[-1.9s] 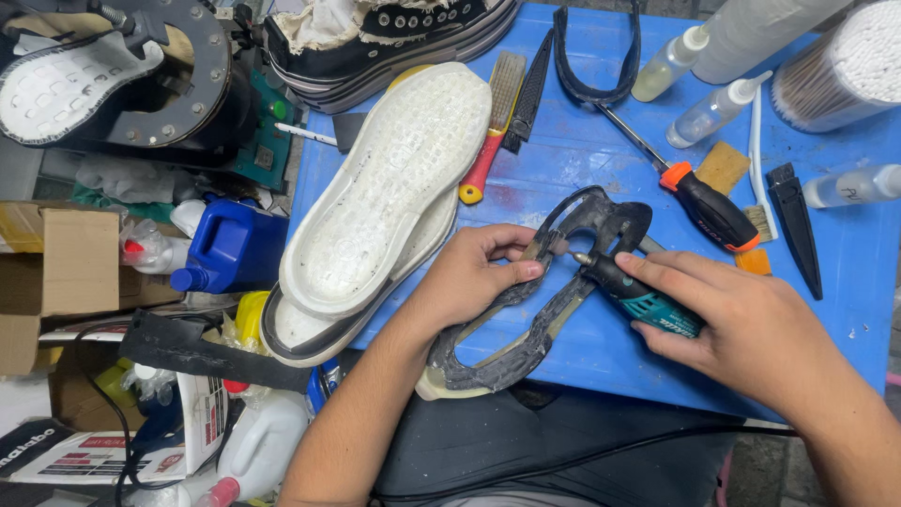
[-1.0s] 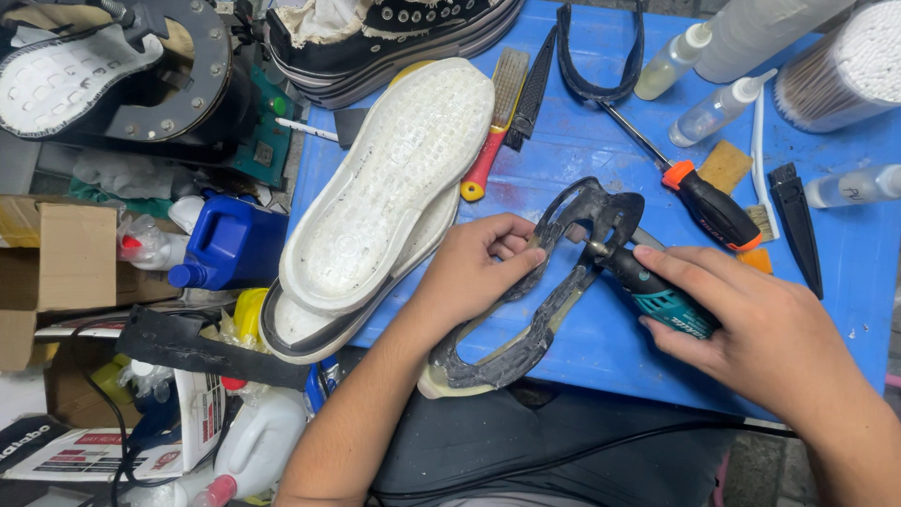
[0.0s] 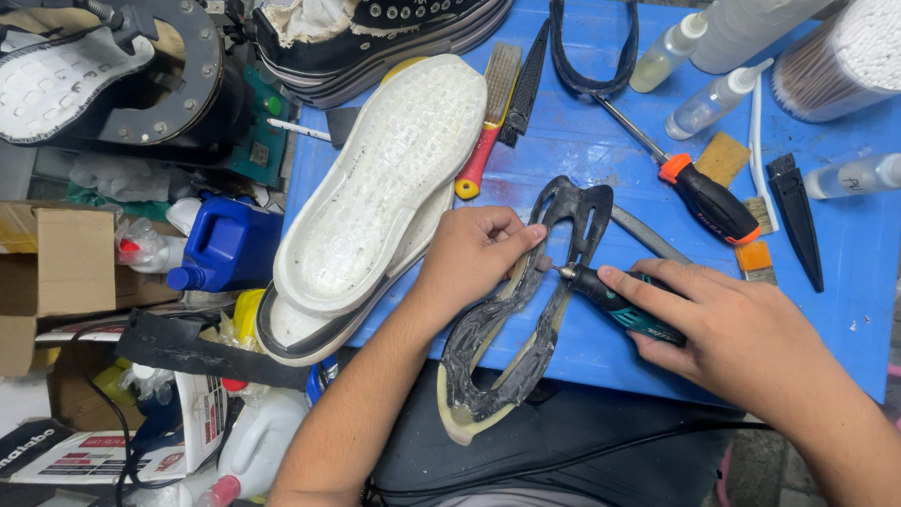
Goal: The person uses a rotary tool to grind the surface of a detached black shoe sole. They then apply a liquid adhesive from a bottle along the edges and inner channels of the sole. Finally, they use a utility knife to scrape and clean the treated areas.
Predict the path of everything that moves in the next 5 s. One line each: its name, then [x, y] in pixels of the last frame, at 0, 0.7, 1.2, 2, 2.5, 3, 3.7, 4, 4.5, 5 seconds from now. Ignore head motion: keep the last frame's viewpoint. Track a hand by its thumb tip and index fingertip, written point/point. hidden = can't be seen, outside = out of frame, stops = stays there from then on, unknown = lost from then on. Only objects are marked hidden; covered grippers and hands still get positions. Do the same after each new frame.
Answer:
teal and black rotary tool: [636, 310] [635, 312] [620, 332] [635, 315] [620, 332] [626, 327] [627, 314] [615, 333] [610, 332] [619, 348]
right hand: [641, 347]/[604, 275] [642, 348]/[604, 281] [629, 368]/[584, 307] [637, 353]/[604, 283] [620, 373]/[579, 301] [631, 370]/[595, 300] [634, 354]/[598, 289] [623, 368]/[582, 306] [619, 368]/[577, 307] [623, 382]/[583, 318]

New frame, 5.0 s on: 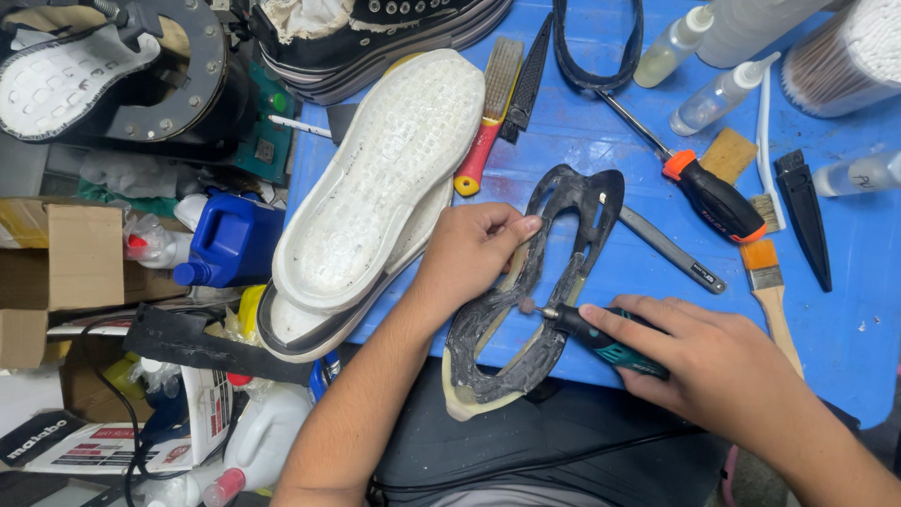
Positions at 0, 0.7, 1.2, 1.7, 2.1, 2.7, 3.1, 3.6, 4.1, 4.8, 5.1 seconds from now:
black cut-out shoe sole: [534, 289] [539, 281] [534, 276] [531, 272] [528, 272] [527, 271] [524, 270] [523, 267] [514, 254] stops
teal and black rotary tool: [622, 344] [686, 338] [674, 347] [664, 344] [655, 341] [656, 336] [659, 339] [697, 344] [659, 309] [636, 394] [442, 446]
left hand: [536, 223]/[527, 240] [542, 232]/[538, 201] [564, 270]/[547, 255] [559, 260]/[543, 245] [558, 257]/[541, 246] [558, 257]/[539, 245] [553, 253]/[537, 244] [543, 229]/[536, 222] [666, 442]/[608, 335] [595, 478]/[578, 326] [508, 456]/[487, 335]
right hand: [627, 378]/[586, 314] [654, 371]/[637, 295] [670, 390]/[628, 318] [680, 388]/[620, 310] [672, 382]/[608, 309] [679, 382]/[615, 306] [683, 382]/[617, 306] [677, 379]/[645, 288] [639, 292]/[648, 215] [691, 317]/[667, 254] [572, 363]/[578, 273]

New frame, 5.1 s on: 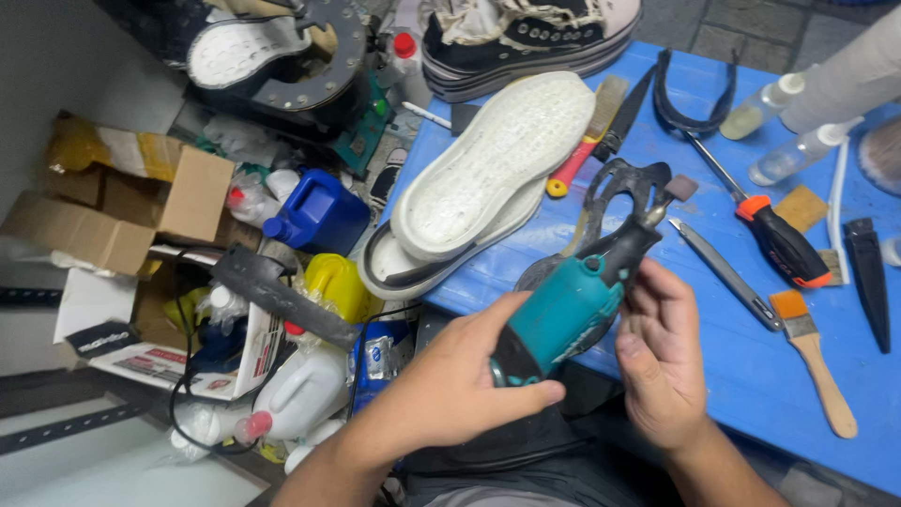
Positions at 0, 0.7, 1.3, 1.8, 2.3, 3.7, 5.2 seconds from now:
black cut-out shoe sole: [598, 232] [598, 232] [598, 232] [565, 248] [589, 252] [589, 342] [597, 332]
teal and black rotary tool: [570, 306] [202, 352] [230, 360] [221, 359] [240, 378] stops
left hand: [561, 400]/[549, 300] [221, 385]/[186, 357] [260, 365]/[210, 370] [270, 360]/[186, 348] [528, 352]/[562, 322] [615, 203]/[620, 131] [699, 312]/[646, 172]
right hand: [626, 335]/[641, 260] [560, 297]/[557, 242] [558, 300]/[561, 249] [642, 277]/[599, 230] [628, 265]/[625, 252] [599, 446]/[558, 339] [665, 281]/[589, 252]

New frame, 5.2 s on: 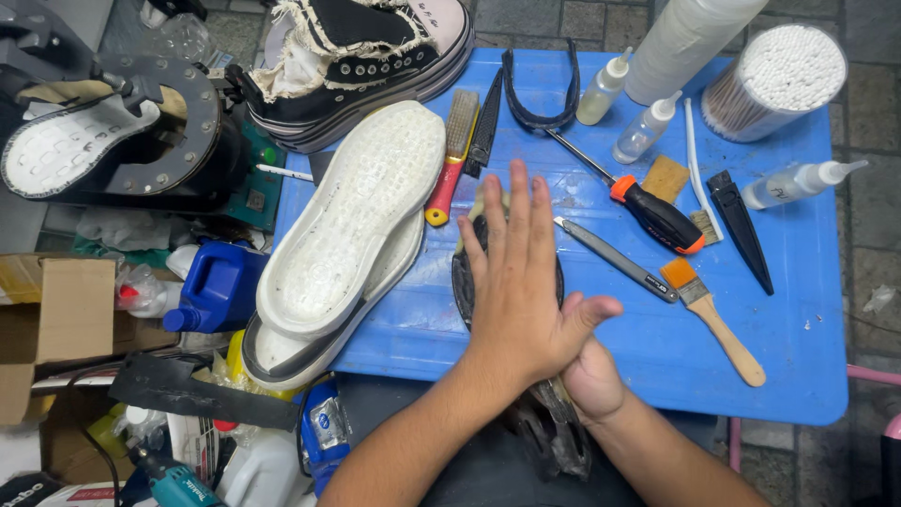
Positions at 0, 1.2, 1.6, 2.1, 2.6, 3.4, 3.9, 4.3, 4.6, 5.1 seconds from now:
black cut-out shoe sole: [528, 352] [538, 341] [607, 254] [570, 306] [569, 302] [579, 297] [635, 245] [632, 245] [632, 247] [633, 266]
left hand: [615, 311]/[530, 191] [508, 244]/[517, 255] [545, 294]/[555, 288] [540, 287]/[532, 255] [524, 266]/[524, 261] [523, 262]/[513, 269] [468, 272]/[458, 223] [469, 254]/[484, 261] [477, 253]/[488, 261] [455, 238]/[465, 225]
right hand: [576, 288]/[509, 272] [551, 326]/[544, 289] [650, 229]/[646, 217] [632, 255]/[595, 247] [632, 254]/[605, 266] [653, 245]/[616, 241] [780, 261]/[731, 236] [781, 267]/[732, 238] [777, 265]/[736, 232] [776, 254]/[726, 241]

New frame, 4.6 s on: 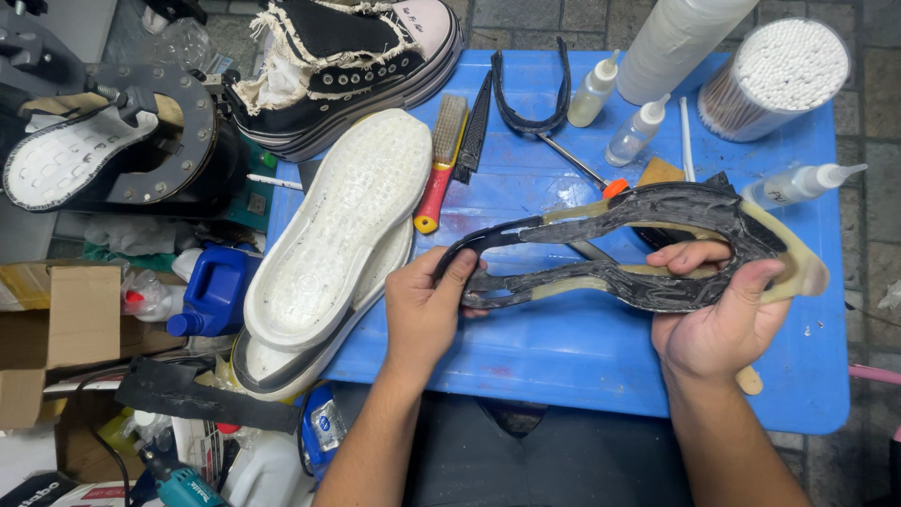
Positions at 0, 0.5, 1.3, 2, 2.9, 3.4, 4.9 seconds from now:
black cut-out shoe sole: [626, 251] [626, 271] [552, 354] [529, 348] [526, 324] [503, 294] [499, 302]
small clear glue bottle with handwritten label: [797, 184] [797, 184] [797, 184] [797, 184] [726, 215] [597, 258] [590, 252]
left hand: [468, 257]/[480, 264] [442, 245]/[453, 230] [527, 304]/[523, 248] [543, 257]/[513, 249] [539, 202]/[537, 220] [525, 186]/[523, 186] [514, 166]/[504, 212]
right hand: [778, 271]/[736, 235] [777, 258]/[726, 243] [593, 275]/[585, 251] [670, 263]/[688, 243] [702, 245]/[745, 212] [588, 282]/[596, 240] [584, 281]/[587, 239]

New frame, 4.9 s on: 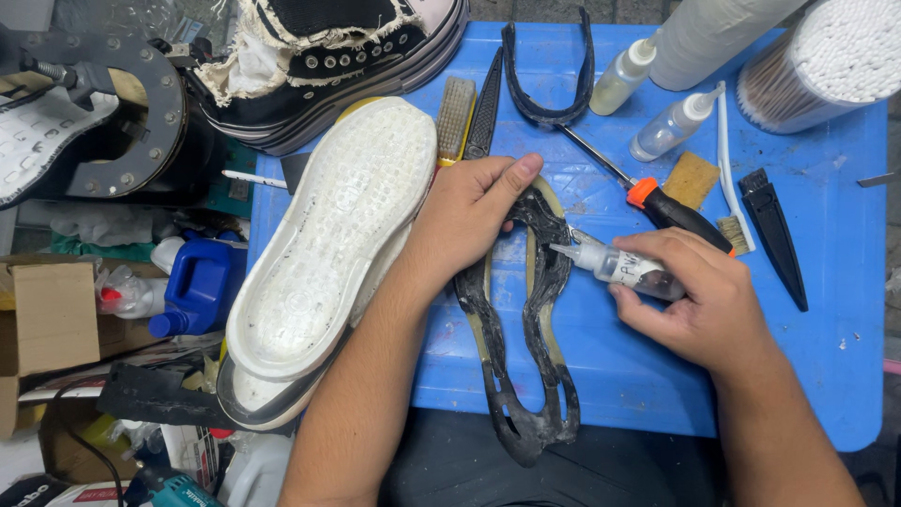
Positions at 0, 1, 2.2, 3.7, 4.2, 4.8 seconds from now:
small clear glue bottle with handwritten label: [629, 269] [618, 282] [620, 283] [628, 283] [621, 298] [630, 289]
left hand: [538, 159]/[522, 209] [540, 165]/[523, 213] [540, 165]/[529, 207] [530, 164]/[525, 199] [526, 167]/[523, 192] [526, 167]/[522, 188]
right hand: [615, 292]/[620, 246] [606, 296]/[605, 255] [608, 306]/[606, 263] [618, 303]/[614, 266] [613, 315]/[606, 276] [621, 308]/[613, 271]

